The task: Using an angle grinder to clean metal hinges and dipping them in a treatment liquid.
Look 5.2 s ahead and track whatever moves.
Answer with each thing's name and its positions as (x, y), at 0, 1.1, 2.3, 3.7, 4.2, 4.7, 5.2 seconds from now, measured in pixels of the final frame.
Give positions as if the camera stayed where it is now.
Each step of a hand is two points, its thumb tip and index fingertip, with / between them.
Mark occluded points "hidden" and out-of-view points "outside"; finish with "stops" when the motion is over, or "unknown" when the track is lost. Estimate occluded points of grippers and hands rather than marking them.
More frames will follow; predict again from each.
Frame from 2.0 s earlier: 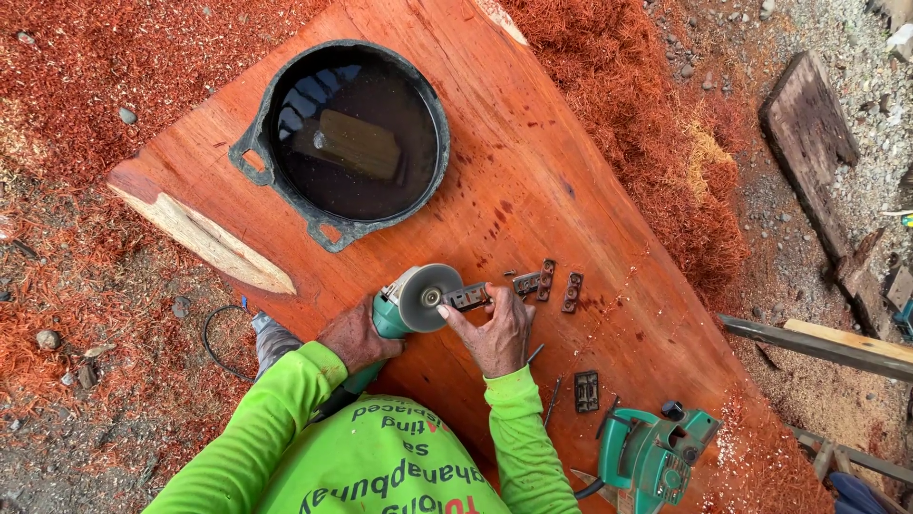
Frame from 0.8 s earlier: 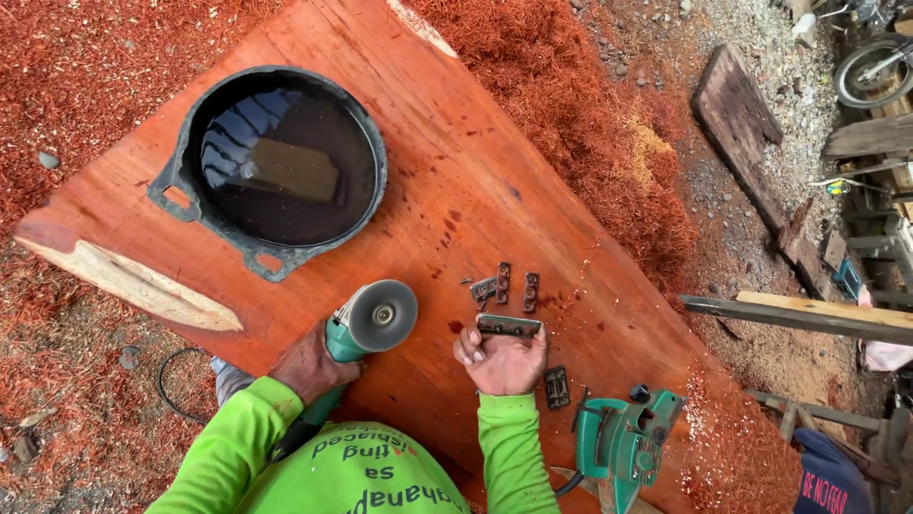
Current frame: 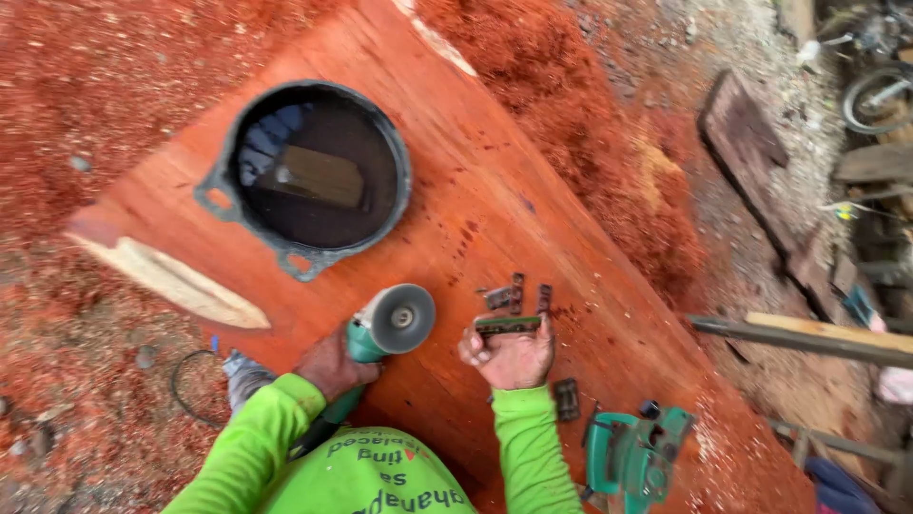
green angle grinder: (367, 338) (389, 325) (370, 333) (365, 338) (358, 339) stops
dark metal hinge plate with bright edge: (506, 326) (374, 177) (475, 191) (495, 243) (431, 324) (425, 331) (407, 344)
left hand: (392, 366)/(370, 331) (396, 358)/(376, 334) (375, 368)/(376, 329) (370, 372)/(364, 328) (396, 367)/(370, 338) (382, 366)/(357, 338) (383, 364)/(354, 339)
right hand: (548, 316)/(480, 315) (381, 144)/(376, 174) (517, 192)/(442, 185) (526, 253)/(472, 232) (409, 344)/(457, 310) (400, 348)/(447, 319) (383, 366)/(427, 324)

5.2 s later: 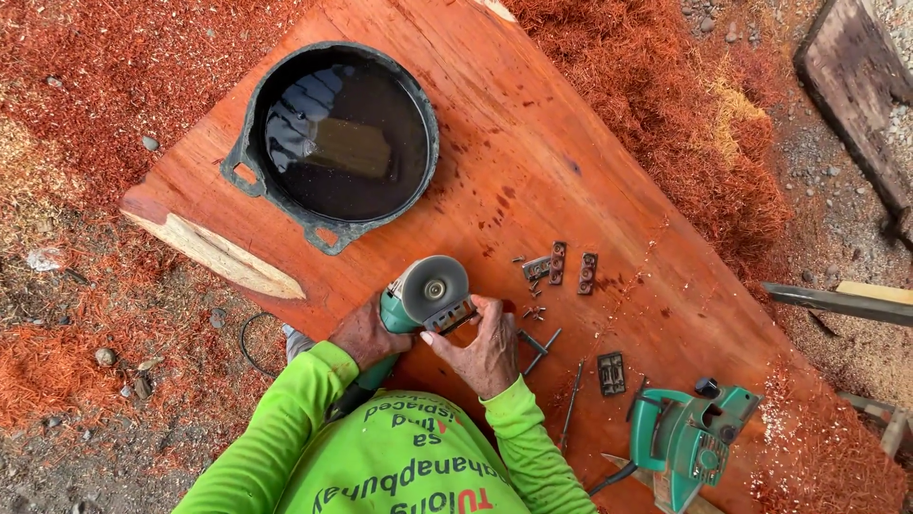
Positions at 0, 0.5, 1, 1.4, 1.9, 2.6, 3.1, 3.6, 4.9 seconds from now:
dark metal hinge plate with bright edge: (451, 317) (449, 316) (449, 314) (453, 310) (458, 305) (467, 301) (470, 297) (474, 296) (485, 295)
right hand: (426, 339)/(472, 297) (422, 337)/(469, 298) (424, 335)/(471, 297) (427, 333)/(475, 296) (432, 326)/(480, 293) (441, 318)/(487, 291) (447, 312)/(493, 289) (450, 308)/(497, 287) (459, 305)/(506, 289)

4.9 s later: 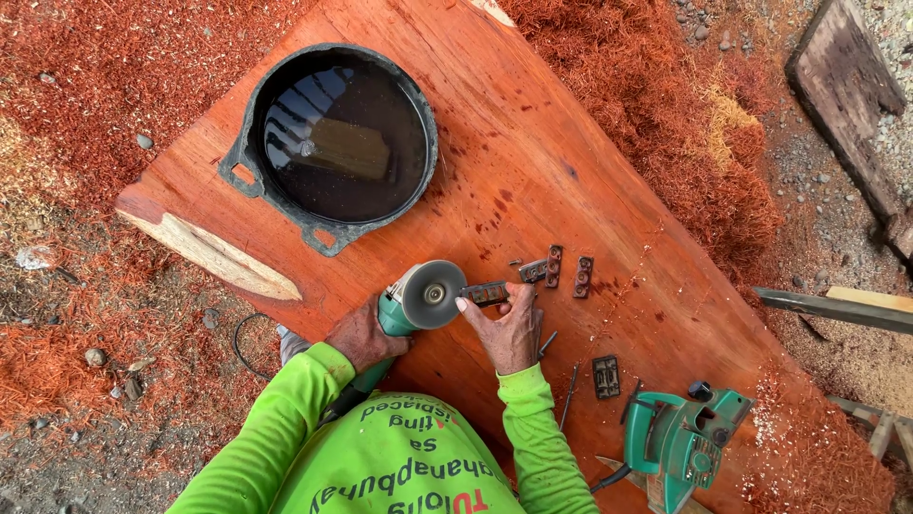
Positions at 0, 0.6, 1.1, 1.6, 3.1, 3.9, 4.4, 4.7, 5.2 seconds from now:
dark metal hinge plate with bright edge: (485, 294) (446, 314) (442, 312) (447, 312) (460, 302) (469, 298) (474, 295) (478, 294) (484, 292)
right hand: (460, 304)/(506, 289) (422, 335)/(466, 295) (418, 337)/(463, 296) (422, 335)/(465, 295) (433, 321)/(480, 289) (443, 313)/(490, 286) (449, 311)/(496, 286) (452, 310)/(499, 285) (457, 308)/(505, 286)

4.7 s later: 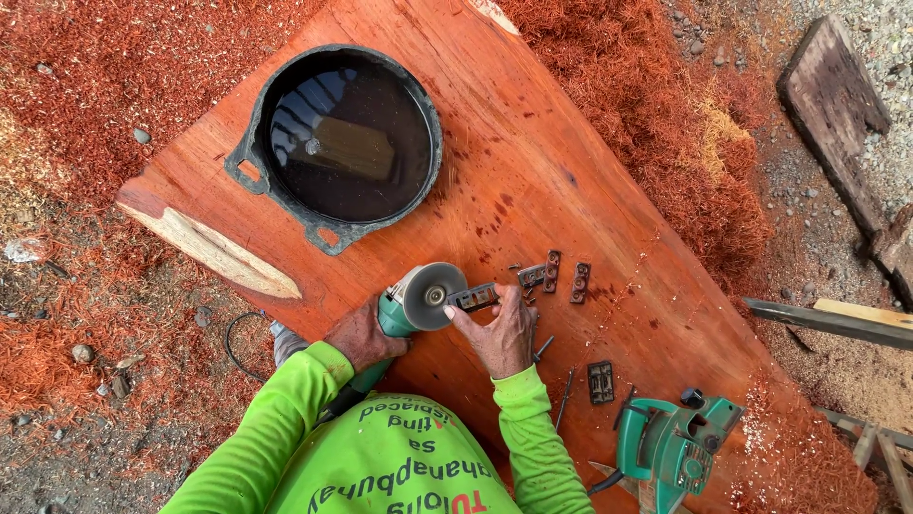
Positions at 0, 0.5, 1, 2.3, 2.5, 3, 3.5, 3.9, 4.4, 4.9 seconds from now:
dark metal hinge plate with bright edge: (474, 297) (480, 295) (481, 296) (542, 310) (528, 313) (528, 321) (525, 325) (522, 321) (530, 324) (532, 322)
right hand: (448, 312)/(495, 289) (453, 310)/(501, 289) (454, 310)/(502, 291) (578, 305)/(525, 305) (553, 302)/(523, 308) (544, 308)/(538, 304) (538, 312)/(537, 303) (539, 311)/(534, 300) (547, 310)/(544, 300) (552, 309)/(548, 300)

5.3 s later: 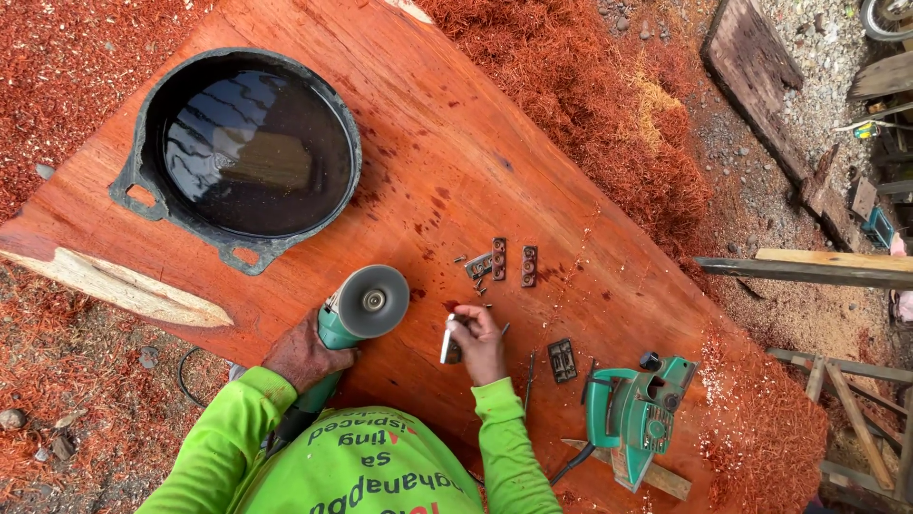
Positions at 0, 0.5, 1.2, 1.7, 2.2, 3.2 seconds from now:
gray slotted metal hinge plate: (479, 266) (479, 266) (483, 264) (469, 265) (456, 286) (440, 290)
right hand: (450, 322)/(457, 308) (477, 312)/(481, 299) (474, 281)/(487, 270) (480, 272)/(478, 270) (479, 294)/(474, 291) (432, 300)/(460, 268)

